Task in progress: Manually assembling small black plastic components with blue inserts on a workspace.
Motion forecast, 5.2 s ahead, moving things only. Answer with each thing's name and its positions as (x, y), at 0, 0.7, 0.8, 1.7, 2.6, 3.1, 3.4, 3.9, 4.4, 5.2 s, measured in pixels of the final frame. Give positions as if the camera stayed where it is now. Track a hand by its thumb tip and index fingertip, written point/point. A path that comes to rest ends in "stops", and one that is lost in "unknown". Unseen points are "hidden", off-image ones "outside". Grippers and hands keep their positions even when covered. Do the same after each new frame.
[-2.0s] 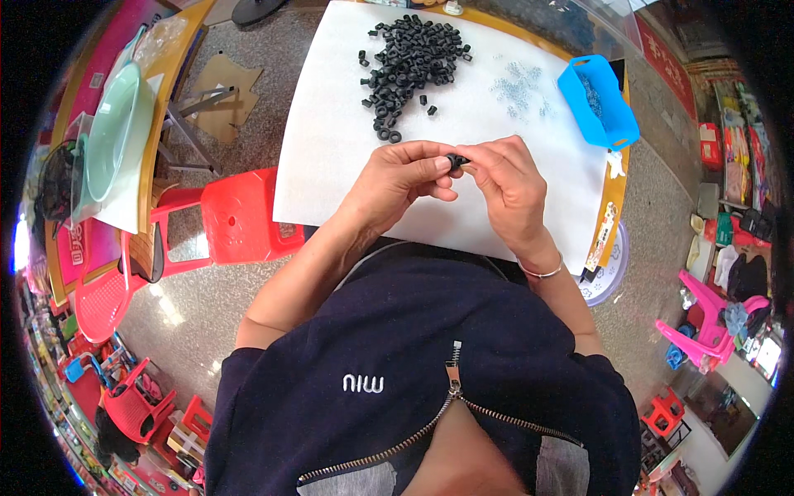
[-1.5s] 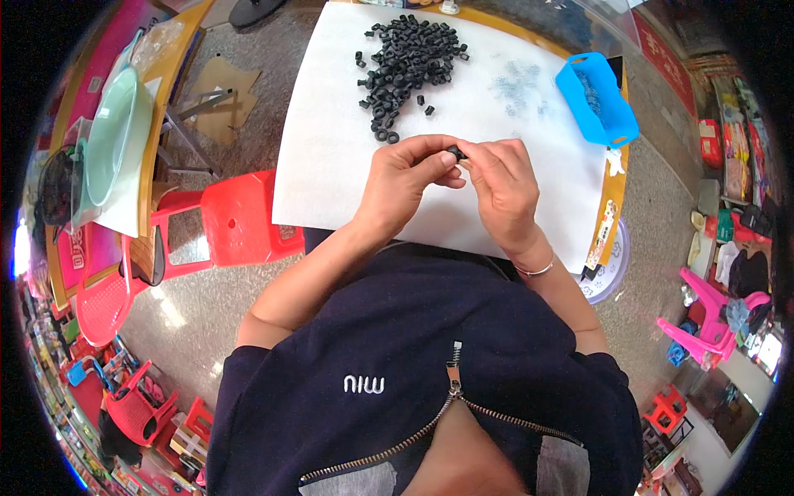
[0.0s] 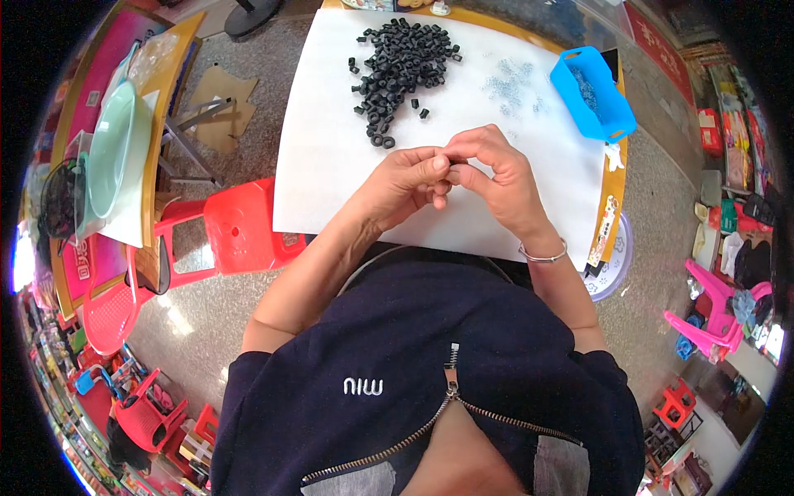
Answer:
black plastic cap: hidden (453, 160) (449, 157) (439, 145) (440, 142) (441, 145) (440, 144) (442, 148) hidden hidden
small black plastic plunger: hidden (470, 142) (468, 145) (457, 143) (464, 134) (453, 140) (448, 141) (446, 146) hidden hidden
left hand: (441, 152)/(459, 164) (442, 156)/(458, 148) (439, 153)/(454, 146) (423, 143)/(445, 133) (426, 139)/(447, 127) (428, 143)/(445, 129) (430, 143)/(444, 132) (435, 148)/(443, 138) (436, 152)/(452, 150) (457, 159)/(469, 165)
right hand: (458, 172)/(447, 155) (474, 151)/(468, 134) (474, 152)/(467, 135) (466, 154)/(458, 135) (474, 141)/(466, 123) (465, 144)/(458, 131) (462, 145)/(459, 132) (458, 155)/(455, 141) (447, 166)/(441, 150) (453, 136)/(436, 147)

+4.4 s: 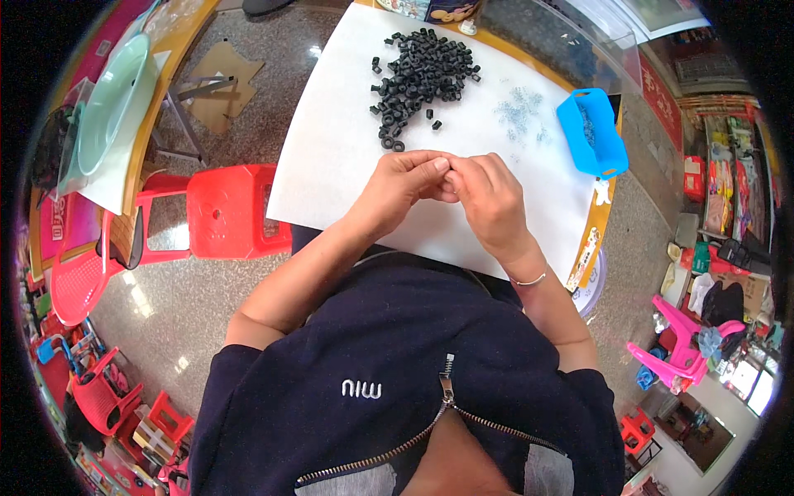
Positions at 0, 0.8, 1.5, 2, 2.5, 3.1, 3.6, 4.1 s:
black plastic cap: hidden hidden hidden hidden hidden hidden (449, 115) (434, 154)
small black plastic plunger: hidden hidden hidden hidden (447, 119) (452, 139) stops
left hand: (445, 165)/(458, 165) (462, 174)/(470, 182) (442, 161)/(457, 168) (438, 156)/(456, 161) (425, 143)/(446, 147) (428, 146)/(447, 152) (426, 145)/(445, 149) (422, 149)/(435, 146)
right hand: (455, 179)/(453, 163) (464, 152)/(444, 159) (572, 18)/(578, 8) (421, 95)/(419, 84) (455, 124)/(446, 115) (462, 125)/(462, 112) (452, 126)/(456, 109) (448, 164)/(450, 143)

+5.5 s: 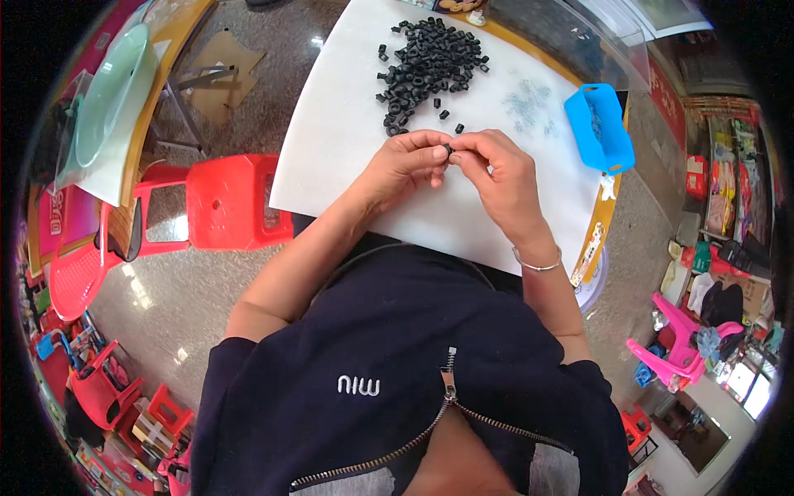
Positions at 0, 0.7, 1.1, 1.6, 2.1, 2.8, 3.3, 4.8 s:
small black plastic plunger: (459, 128) (459, 128) (460, 130) (453, 142) (454, 143) (454, 147) (454, 151) hidden
left hand: (443, 149)/(454, 146) (436, 145)/(449, 145) (436, 144)/(449, 144) (434, 141)/(449, 140) (437, 145)/(449, 141) (443, 147)/(451, 146) (443, 153)/(451, 147) (447, 151)/(461, 161)
right hand: (461, 154)/(459, 144) (473, 137)/(476, 129) (460, 137)/(463, 126) (459, 149)/(454, 137) (461, 149)/(455, 137) (466, 150)/(464, 141) (462, 158)/(461, 147) (453, 134)/(431, 137)

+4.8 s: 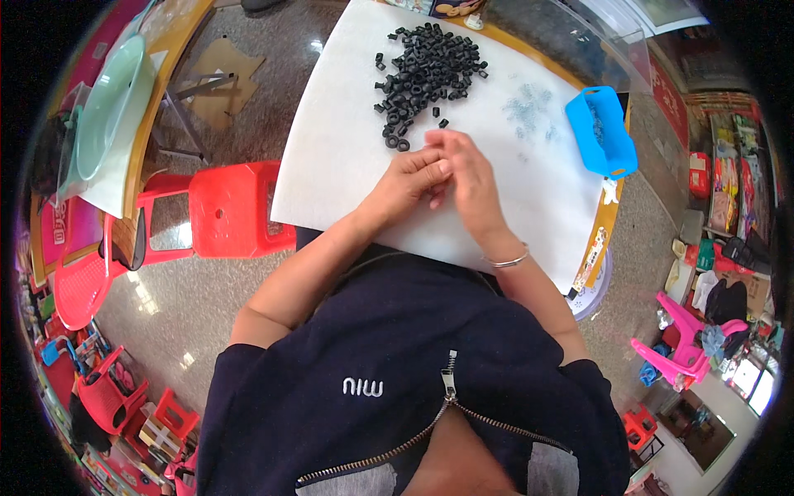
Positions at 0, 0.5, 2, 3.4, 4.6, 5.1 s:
black plastic cap: hidden hidden hidden (481, 144) (463, 168) (454, 178)
left hand: (448, 161)/(463, 169) (440, 149)/(454, 171) (445, 148)/(463, 156) (449, 147)/(451, 137) (458, 176)/(465, 164) (449, 184)/(456, 176)
right hand: (454, 144)/(432, 147) (447, 149)/(432, 154) (439, 98)/(433, 90) (494, 150)/(485, 138) (489, 170)/(486, 164) (464, 182)/(460, 174)

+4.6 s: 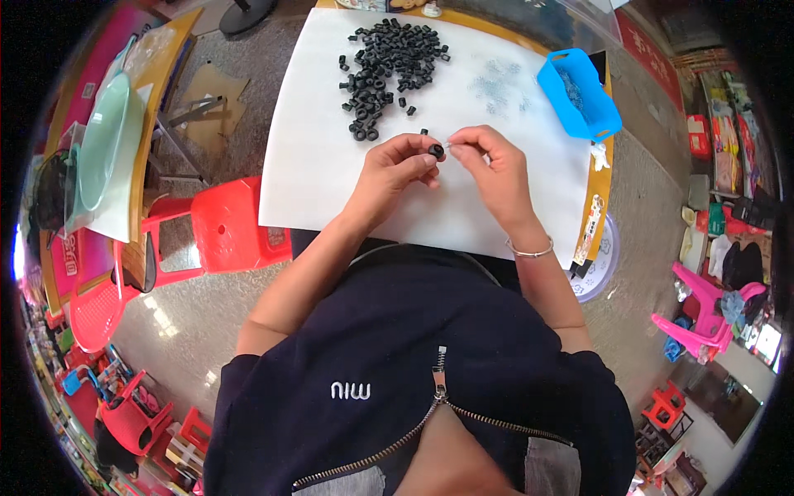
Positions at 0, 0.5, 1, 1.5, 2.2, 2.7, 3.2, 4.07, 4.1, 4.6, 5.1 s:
black plastic cap: (435, 151) (427, 162) (411, 152) (404, 144) (407, 146) (408, 148) (416, 153) hidden hidden hidden (422, 146)
small black plastic plunger: (424, 131) (424, 131) (424, 131) (427, 135) (413, 144) (410, 148) hidden hidden hidden hidden (432, 146)
left hand: (431, 159)/(438, 147) (423, 168)/(431, 160) (404, 154)/(415, 146) (396, 147)/(407, 138) (398, 148)/(411, 142) (399, 148)/(412, 141) (410, 149)/(422, 143) (405, 145)/(419, 150) (404, 144)/(419, 150) (406, 143)/(426, 147) (415, 145)/(429, 137)
right hand: (460, 148)/(457, 143) (437, 164)/(433, 156) (445, 134)/(440, 123) (429, 141)/(427, 133) (424, 147)/(411, 135) (424, 154)/(411, 139) (427, 155)/(417, 143) (406, 147)/(398, 135) (406, 148)/(398, 135) (422, 157)/(411, 138) (438, 154)/(432, 141)

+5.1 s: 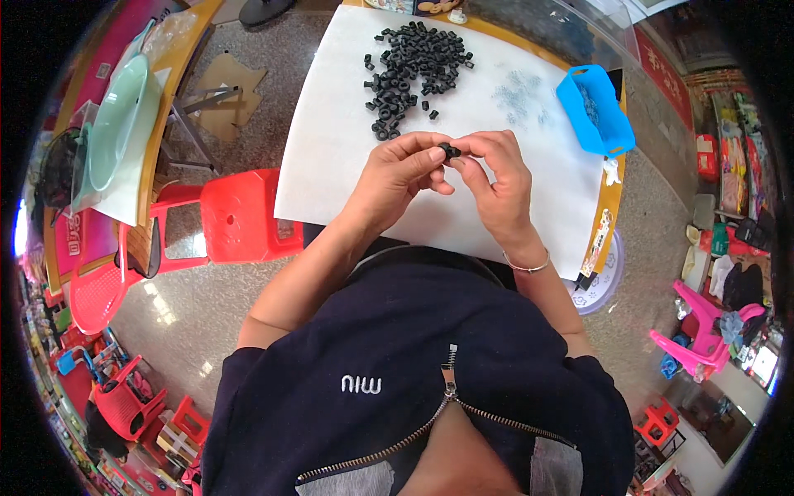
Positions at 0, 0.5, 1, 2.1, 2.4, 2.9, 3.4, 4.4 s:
small black plastic plunger: (455, 151) (464, 156) (462, 156) hidden hidden hidden hidden (477, 153)
left hand: (438, 149)/(452, 142) (440, 152)/(454, 148) (435, 152)/(452, 149) (444, 152)/(454, 146) (437, 150)/(453, 151) (462, 168)/(473, 178) (442, 147)/(461, 152) (435, 152)/(450, 149)
right hand: (460, 160)/(456, 146) (474, 160)/(469, 150) (471, 160)/(465, 149) (457, 160)/(456, 146) (454, 161)/(453, 142) (465, 140)/(447, 155) (456, 161)/(448, 145) (481, 161)/(472, 144)

